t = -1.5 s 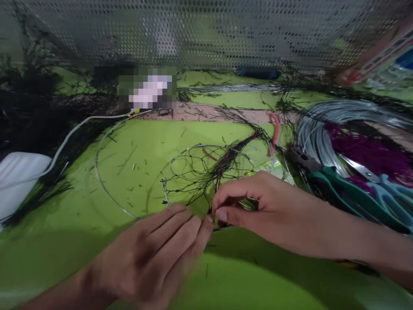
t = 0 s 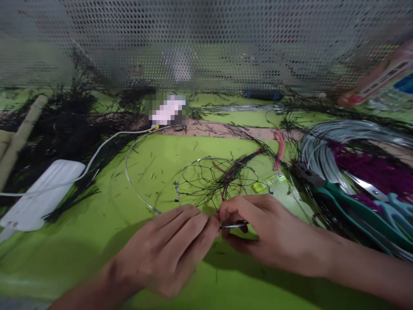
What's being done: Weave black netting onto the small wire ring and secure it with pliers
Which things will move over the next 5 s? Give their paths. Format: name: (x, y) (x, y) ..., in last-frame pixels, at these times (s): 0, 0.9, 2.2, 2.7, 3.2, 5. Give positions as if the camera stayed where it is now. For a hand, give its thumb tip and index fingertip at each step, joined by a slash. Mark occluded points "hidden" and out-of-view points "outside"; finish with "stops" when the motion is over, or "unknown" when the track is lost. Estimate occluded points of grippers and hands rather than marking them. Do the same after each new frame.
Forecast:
wire rings with black netting: (219, 189) (216, 191) (216, 190) (221, 183) (217, 189) (229, 190)
left hand: (201, 243)/(216, 224) (211, 244)/(219, 231) (202, 241)/(214, 226) (188, 223)/(202, 216) (188, 237)/(203, 229) (217, 236)/(224, 231)
right hand: (232, 228)/(222, 222) (218, 255)/(209, 202) (224, 242)/(222, 194) (309, 172)/(297, 141) (274, 207)/(268, 198) (294, 199)/(282, 199)

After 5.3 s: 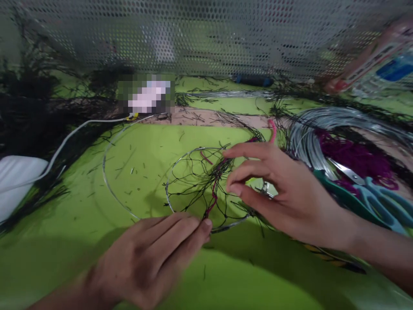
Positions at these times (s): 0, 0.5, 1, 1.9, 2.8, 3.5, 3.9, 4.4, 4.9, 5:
wire rings with black netting: (212, 185) (208, 185) (209, 182) (206, 184) (203, 182) (203, 182) (205, 183) (212, 181) (211, 179) (213, 178)
left hand: (191, 246)/(210, 234) (190, 241)/(206, 231) (186, 239)/(202, 229) (183, 239)/(201, 226) (184, 241)/(206, 227) (183, 240)/(203, 225) (191, 236)/(198, 235) (212, 223)/(205, 227) (204, 226)/(207, 228) (205, 224)/(207, 229)
right hand: (236, 187)/(222, 165) (214, 201)/(205, 195) (208, 209)/(209, 224) (223, 237)/(209, 212) (210, 234)/(199, 204) (212, 232)/(203, 215) (211, 234)/(210, 235) (215, 219)/(210, 223) (219, 225)/(214, 231) (221, 224)/(215, 232)

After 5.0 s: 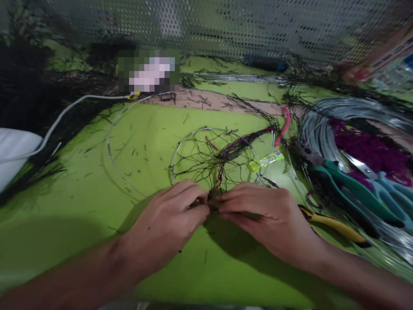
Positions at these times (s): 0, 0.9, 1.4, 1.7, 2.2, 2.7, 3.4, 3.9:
wire rings with black netting: (218, 162) (218, 174) (221, 167) (219, 164) (217, 167) (218, 165) (215, 166) (215, 164)
left hand: (208, 209)/(208, 214) (204, 230)/(214, 220) (204, 211)/(206, 219) (201, 210)/(206, 221) (208, 215)/(205, 221) (202, 211)/(207, 213) (204, 208)/(205, 215) (205, 211)/(206, 215)
right hand: (224, 210)/(218, 216) (236, 220)/(234, 229) (224, 216)/(219, 221) (221, 211)/(214, 219) (242, 200)/(230, 188) (250, 201)/(248, 201) (240, 198)/(240, 202) (236, 193)/(236, 196)

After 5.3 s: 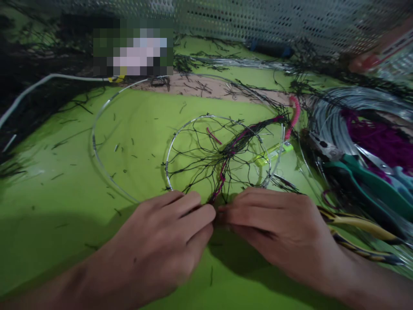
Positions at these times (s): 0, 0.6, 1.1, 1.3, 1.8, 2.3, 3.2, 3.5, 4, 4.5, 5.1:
wire rings with black netting: (219, 160) (221, 161) (219, 163) (219, 162) (221, 164) (220, 163) (224, 171) (224, 170) (225, 168) (229, 172) (232, 182)
left hand: (209, 223)/(199, 242) (202, 216)/(209, 223) (196, 224)/(216, 216) (202, 227)/(217, 218) (199, 222)/(206, 225) (206, 220)/(211, 226) (208, 218)/(213, 222) (211, 212)/(216, 214) (207, 202)/(215, 204) (208, 207)/(216, 220) (230, 236)/(223, 237)
right hand: (232, 216)/(221, 227) (223, 202)/(210, 205) (226, 204)/(213, 198) (228, 204)/(216, 199) (241, 210)/(234, 221) (240, 230)/(233, 237) (234, 226)/(232, 230) (236, 240)/(233, 239) (244, 246)/(231, 238) (240, 230)/(233, 229) (252, 231)/(242, 240)

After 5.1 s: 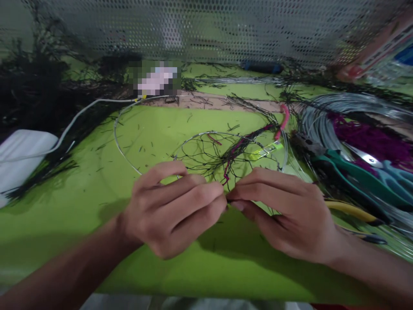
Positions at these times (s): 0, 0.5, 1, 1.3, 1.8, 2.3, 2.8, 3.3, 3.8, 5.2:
wire rings with black netting: (223, 164) (222, 160) (219, 159) (222, 160) (218, 159) (219, 160) (217, 164) (218, 166) (216, 164) (214, 162)
left hand: (222, 198)/(218, 202) (225, 197)/(214, 203) (216, 201)/(217, 200) (215, 197)/(228, 195) (214, 198)/(218, 204) (218, 195)/(218, 196) (217, 208)/(223, 202) (218, 215)/(223, 208) (214, 215)/(218, 212) (208, 201)/(219, 191)
right hand: (237, 196)/(230, 203) (230, 200)/(226, 203) (236, 197)/(231, 201) (238, 198)/(233, 201) (233, 202)/(224, 202) (233, 196)/(228, 195) (236, 201)/(236, 199) (240, 211)/(234, 208) (225, 205)/(224, 205) (235, 202)/(225, 202)

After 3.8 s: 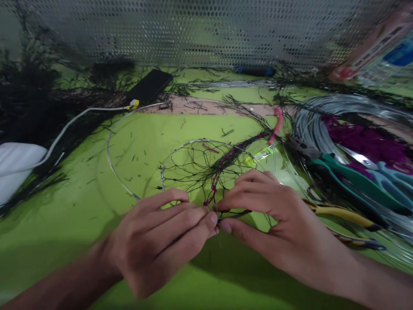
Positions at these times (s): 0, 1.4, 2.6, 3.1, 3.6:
left hand: (207, 231)/(212, 227) (202, 215)/(213, 205) (212, 219)/(215, 213) (224, 217)/(214, 224) (212, 221)/(212, 222)
right hand: (220, 219)/(218, 219) (230, 214)/(220, 216) (235, 212)/(228, 214) (240, 223)/(235, 236) (228, 226)/(220, 219)

